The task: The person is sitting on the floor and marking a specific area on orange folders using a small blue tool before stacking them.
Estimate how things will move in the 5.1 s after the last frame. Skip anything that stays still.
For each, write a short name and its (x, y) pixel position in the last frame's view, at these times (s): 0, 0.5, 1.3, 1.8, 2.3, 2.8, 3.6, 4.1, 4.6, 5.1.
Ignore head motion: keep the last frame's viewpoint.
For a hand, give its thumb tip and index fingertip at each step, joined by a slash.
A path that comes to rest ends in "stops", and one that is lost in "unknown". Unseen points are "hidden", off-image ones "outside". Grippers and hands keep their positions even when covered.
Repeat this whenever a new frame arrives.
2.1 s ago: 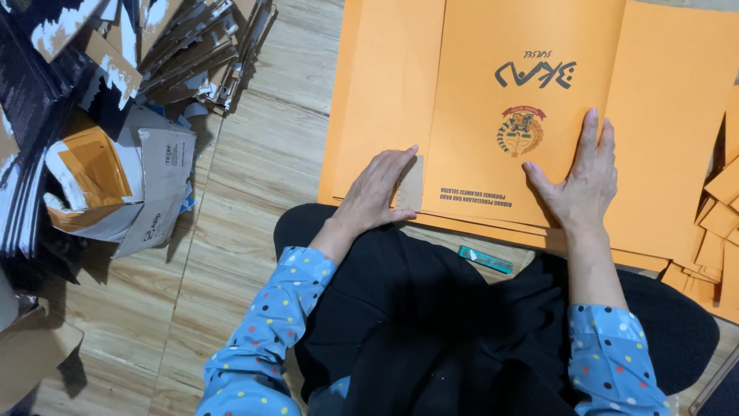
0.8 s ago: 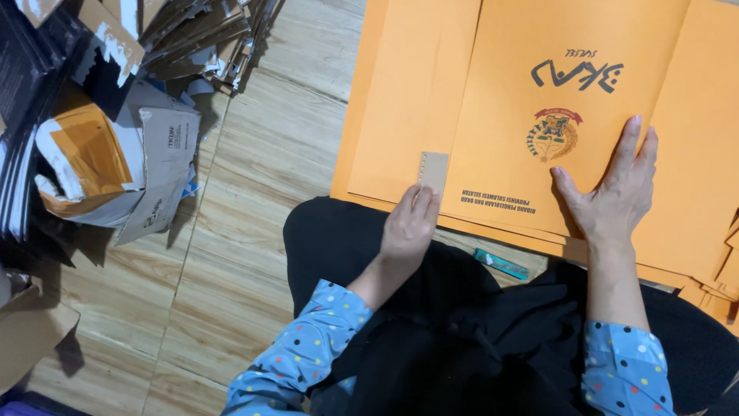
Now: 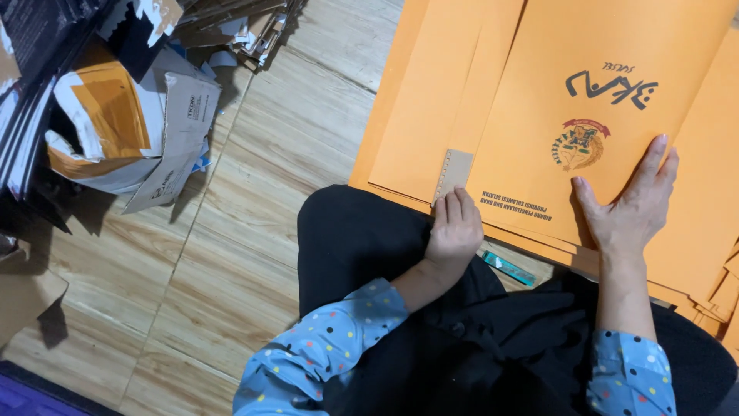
left hand: (463, 209)/(459, 197) (439, 208)/(450, 197) (438, 209)/(453, 193) (438, 208)/(452, 194) (439, 207)/(451, 196) (439, 208)/(451, 196) (440, 209)/(452, 196) (450, 214)/(450, 199) (450, 210)/(448, 199) (456, 215)/(449, 201)
right hand: (579, 180)/(662, 140) (579, 176)/(667, 135) (577, 175)/(666, 135) (577, 174)/(666, 134) (575, 176)/(661, 135) (574, 177)/(653, 134) (571, 178)/(645, 133) (572, 176)/(646, 134) (573, 174)/(648, 134) (558, 167)/(628, 132)

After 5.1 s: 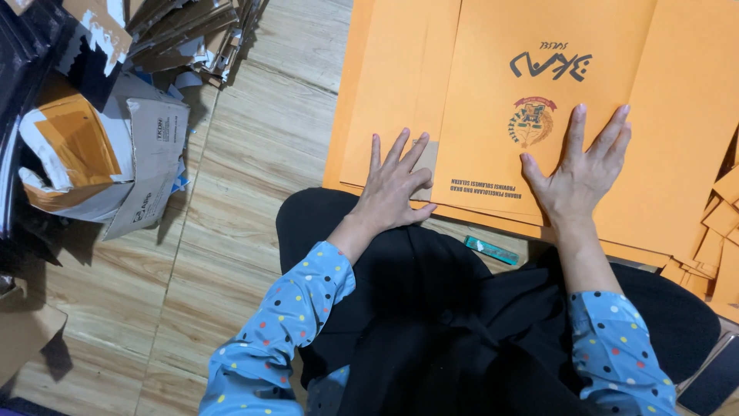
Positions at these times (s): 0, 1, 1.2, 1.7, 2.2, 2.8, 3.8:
orange printed folder: (538, 92) (539, 93) (539, 93) (534, 90) (533, 92) (538, 93) (523, 92)
small cardboard ruler: (426, 165) (427, 166) (425, 161) (419, 165) (418, 167) (419, 165) (414, 181)
left hand: (431, 206)/(422, 193) (431, 203)/(422, 191) (433, 203)/(427, 189) (433, 201)/(429, 185) (430, 201)/(427, 185) (433, 173)/(434, 177) (486, 175)/(524, 143)
right hand: (522, 148)/(580, 107) (520, 148)/(581, 108) (519, 149)/(580, 110) (517, 147)/(574, 106) (517, 148)/(572, 108) (514, 155)/(574, 107) (572, 210)/(656, 193)

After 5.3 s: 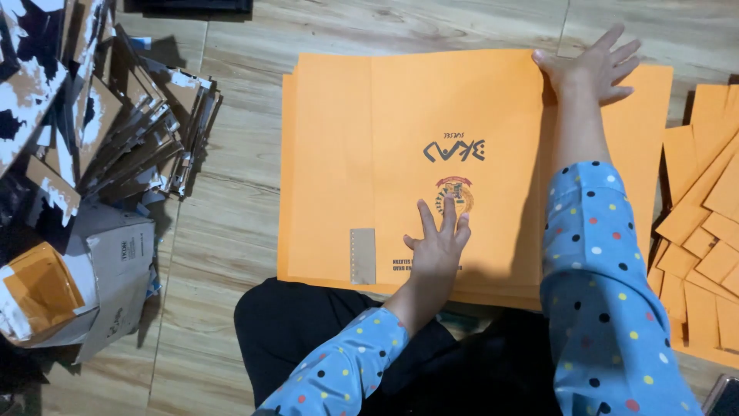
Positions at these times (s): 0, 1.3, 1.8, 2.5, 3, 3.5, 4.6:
orange printed folder: (454, 171) (440, 162) (442, 171) (408, 167) (405, 148) stops
small teal tool: (458, 320) (458, 320) (457, 311) (455, 295) (452, 228) (516, 82) (440, 258)
left hand: (437, 250)/(463, 213) (418, 232)/(452, 196) (500, 281)/(514, 268) (425, 261)/(442, 213) (420, 256)/(441, 199) (417, 245)/(439, 200) (416, 243)/(437, 193)
right hand: (537, 57)/(622, 29) (478, 302)/(503, 286) (430, 327)/(436, 323) (457, 296)/(459, 281) (455, 222)/(458, 223) (520, 89)/(519, 83) (451, 260)/(452, 254)

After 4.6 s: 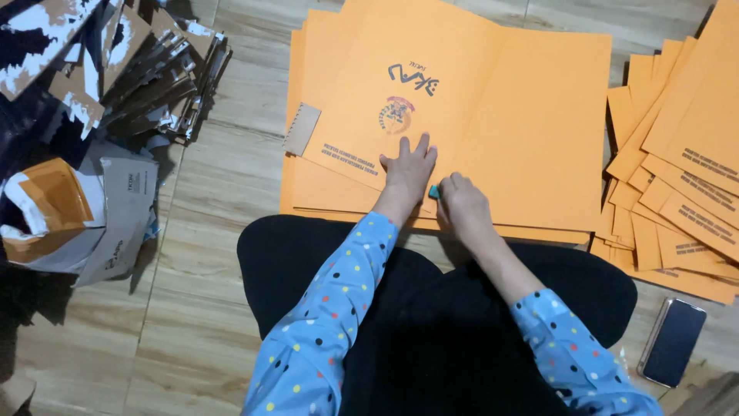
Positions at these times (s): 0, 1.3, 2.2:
small teal tool: (435, 192) (473, 95) (509, 30)
left hand: (412, 196)/(430, 149) (402, 182)/(430, 145) (413, 183)/(436, 145)
right hand: (445, 198)/(446, 190) (476, 103)/(480, 101) (513, 42)/(519, 29)

